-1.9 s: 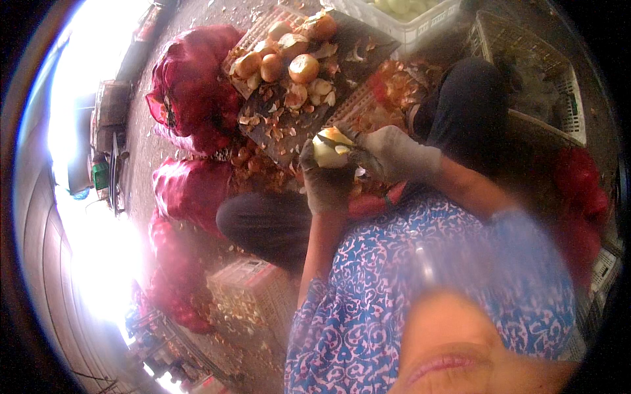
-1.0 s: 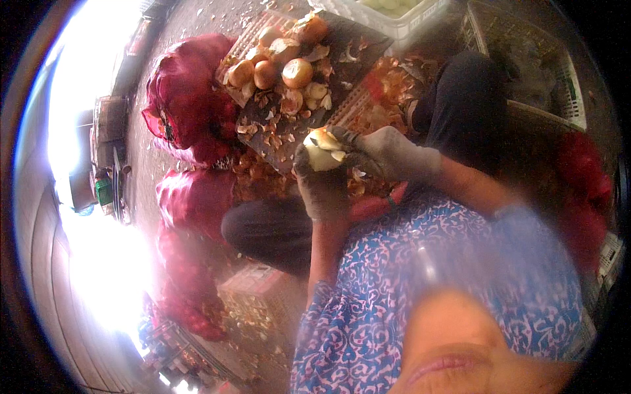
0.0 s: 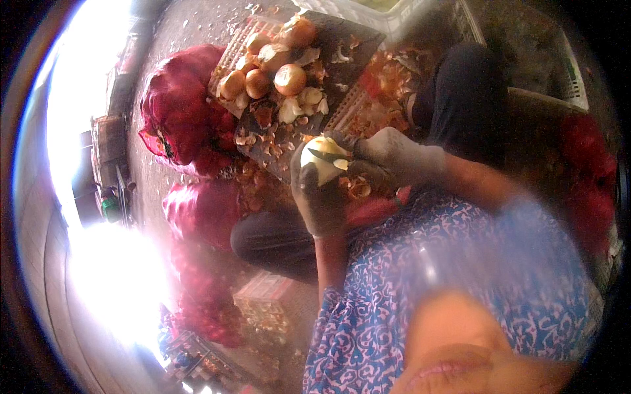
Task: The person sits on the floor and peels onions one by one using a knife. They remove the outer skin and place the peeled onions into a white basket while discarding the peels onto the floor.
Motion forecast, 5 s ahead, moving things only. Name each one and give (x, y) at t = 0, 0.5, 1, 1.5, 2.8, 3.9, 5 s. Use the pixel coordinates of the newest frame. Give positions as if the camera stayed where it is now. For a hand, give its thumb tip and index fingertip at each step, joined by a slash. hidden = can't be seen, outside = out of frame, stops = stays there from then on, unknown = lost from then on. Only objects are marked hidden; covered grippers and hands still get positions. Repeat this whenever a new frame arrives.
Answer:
small paring knife: (343, 158) (356, 128) (356, 133) (348, 166) (406, 100) (363, 127) (337, 155)
pale, mostly peeled onion: (322, 160) (325, 160) (328, 175) (329, 177) hidden hidden hidden
round yellow onion: (290, 80) (290, 80) (290, 80) (290, 80) (290, 80) (325, 124) (327, 168)
left hand: (305, 165)/(313, 143) (339, 171)/(313, 148) (310, 175)/(322, 149) (316, 174)/(311, 148) (359, 62)/(348, 54) (337, 135)/(325, 108) (320, 165)/(330, 148)
right hand: (352, 171)/(325, 136) (361, 141)/(340, 118) (360, 157)/(333, 130) (360, 165)/(334, 134) (405, 90)/(392, 89) (365, 128)/(347, 89) (351, 164)/(324, 147)

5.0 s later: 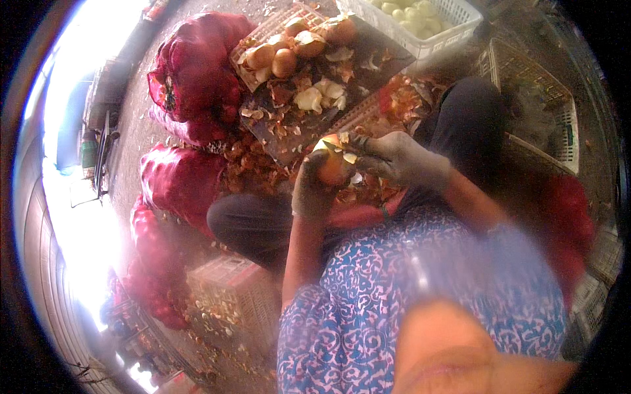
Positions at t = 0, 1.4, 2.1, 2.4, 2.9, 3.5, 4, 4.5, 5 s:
small paring knife: (349, 151) (369, 148) (360, 164) (364, 153) (356, 161) (357, 160) (359, 157) (364, 154) (376, 133)
round yellow onion: (333, 162) (335, 166) (338, 171) (335, 167) (335, 168) (336, 168) (340, 168) (340, 169) (348, 173)
left hand: (325, 157)/(337, 145) (327, 163)/(343, 141) (322, 160)/(338, 145) (319, 155)/(335, 146) (320, 157)/(334, 146) (321, 157)/(333, 148) (331, 158)/(338, 145) (333, 163)/(340, 145) (359, 180)/(346, 151)
right hand: (360, 163)/(339, 140) (371, 145)/(363, 153) (364, 158)/(353, 169) (364, 158)/(351, 140) (368, 170)/(354, 149) (366, 173)/(351, 151) (366, 167)/(354, 148) (365, 159)/(352, 164) (378, 137)/(366, 140)

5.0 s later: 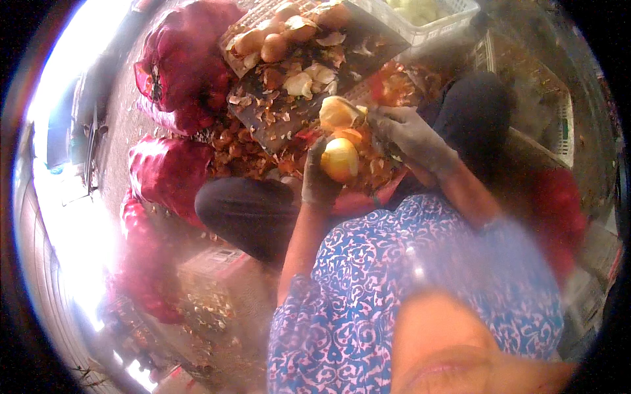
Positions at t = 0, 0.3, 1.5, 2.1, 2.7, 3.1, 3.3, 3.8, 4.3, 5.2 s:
small paring knife: (369, 118) (367, 117) (345, 146) (353, 138) (355, 133) (343, 147) (349, 145) (367, 121) (341, 145) (347, 143)
round yellow onion: (339, 160) (332, 160) (328, 148) (336, 149) (319, 151) (333, 152) (335, 155) (330, 158) (316, 149) (328, 153)
left hand: (350, 167)/(337, 138) (319, 148)/(335, 134) (296, 136)/(328, 127) (336, 142)/(328, 128) (280, 149)/(310, 130) (309, 142)/(330, 131) (336, 147)/(330, 137) (320, 157)/(319, 132) (338, 158)/(302, 133) (332, 156)/(311, 137)
right hand: (371, 122)/(358, 126) (356, 132)/(356, 92) (353, 153)/(335, 133) (357, 147)/(343, 134) (356, 148)/(342, 128) (354, 160)/(335, 132) (354, 157)/(338, 124) (360, 128)/(344, 113) (350, 154)/(334, 121) (356, 151)/(342, 119)

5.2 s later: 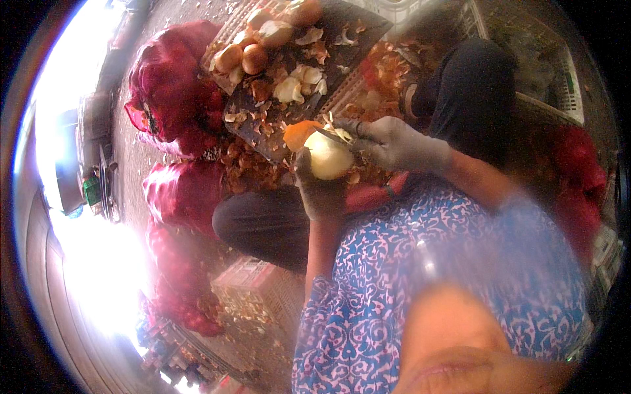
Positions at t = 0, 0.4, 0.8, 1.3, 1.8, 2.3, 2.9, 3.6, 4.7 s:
small paring knife: (343, 142) (353, 118) (361, 106) (354, 101) (376, 78) (361, 112) (339, 136) (339, 134) (369, 90)
round yellow onion: (327, 155) (336, 164) (338, 166) (348, 162) (339, 166) (340, 155) (323, 147) (324, 146) (323, 154)
left hand: (330, 159)/(308, 142) (323, 169)/(317, 143) (339, 165)/(318, 154) (315, 155)/(337, 138) (359, 166)/(323, 138) (328, 157)/(321, 130) (327, 150)/(310, 138) (313, 144)/(312, 123) (299, 154)/(312, 135)
right hand: (353, 149)/(333, 119) (355, 130)/(341, 112) (354, 127)/(347, 98) (361, 131)/(348, 108) (371, 106)/(367, 94) (354, 135)/(342, 98) (352, 148)/(329, 110) (351, 144)/(334, 126) (364, 103)/(351, 88)

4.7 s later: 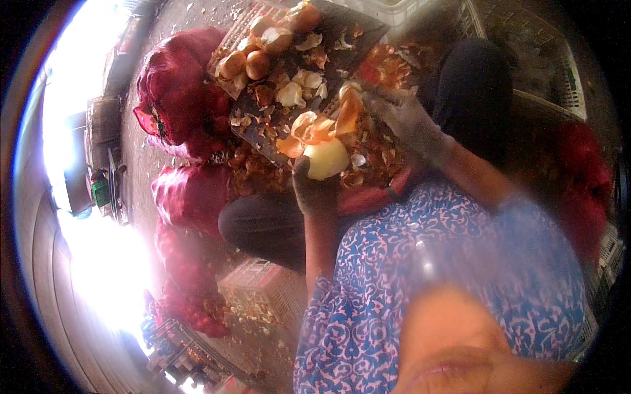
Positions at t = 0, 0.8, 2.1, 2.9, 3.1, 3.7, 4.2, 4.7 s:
small paring knife: (369, 93) (358, 124) (365, 98) (349, 139) (363, 101) (390, 73) (395, 87) (391, 123)
round yellow onion: (324, 157) (330, 155) (311, 161) (320, 158) (318, 158) outside hidden hidden
left hand: (301, 157)/(315, 138) (334, 156)/(314, 131) (340, 156)/(287, 148) (350, 158)/(324, 136) (331, 149)/(317, 121) (353, 14)/outside (333, 91)/(338, 80) (297, 51)/(274, 41)
right hand: (364, 106)/(351, 91) (360, 142)/(338, 124) (360, 109)/(346, 85) (350, 154)/(331, 130) (363, 118)/(351, 98) (395, 72)/(380, 62) (404, 83)/(385, 97) (393, 92)/(379, 108)

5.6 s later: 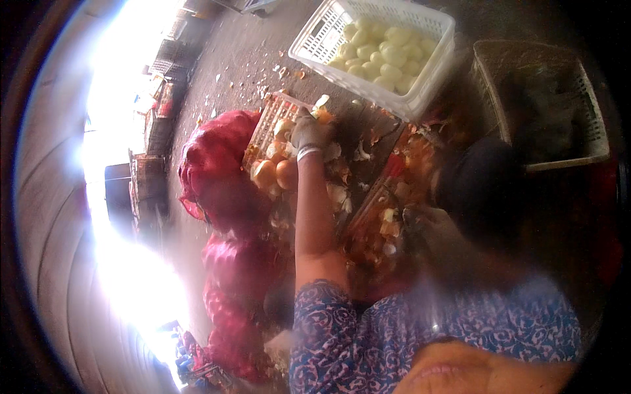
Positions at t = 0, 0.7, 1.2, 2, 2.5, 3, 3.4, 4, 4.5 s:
small paring knife: (414, 231) (396, 213) (371, 230) (375, 230) (353, 255) (366, 241) (357, 249) (366, 231) (359, 256)
large brown onion with loose skin: (319, 119) (354, 200) (348, 244) (346, 262) (343, 266) (338, 274) (347, 264) (338, 271) (346, 259)
left hand: (335, 121)/(304, 113) (359, 202)/(341, 178) (370, 248)/(326, 227) (356, 266)/(327, 242) (367, 264)/(323, 247) (347, 280)/(320, 248) (369, 266)/(329, 244) (353, 273)/(319, 253) (329, 263)/(343, 238)
right hand: (407, 215)/(398, 226) (393, 220)/(385, 190) (373, 241)/(355, 223) (368, 243)/(356, 227) (363, 268)/(349, 249) (368, 255)/(354, 236) (363, 260)/(351, 244) (366, 245)/(355, 228) (369, 262)/(349, 238)

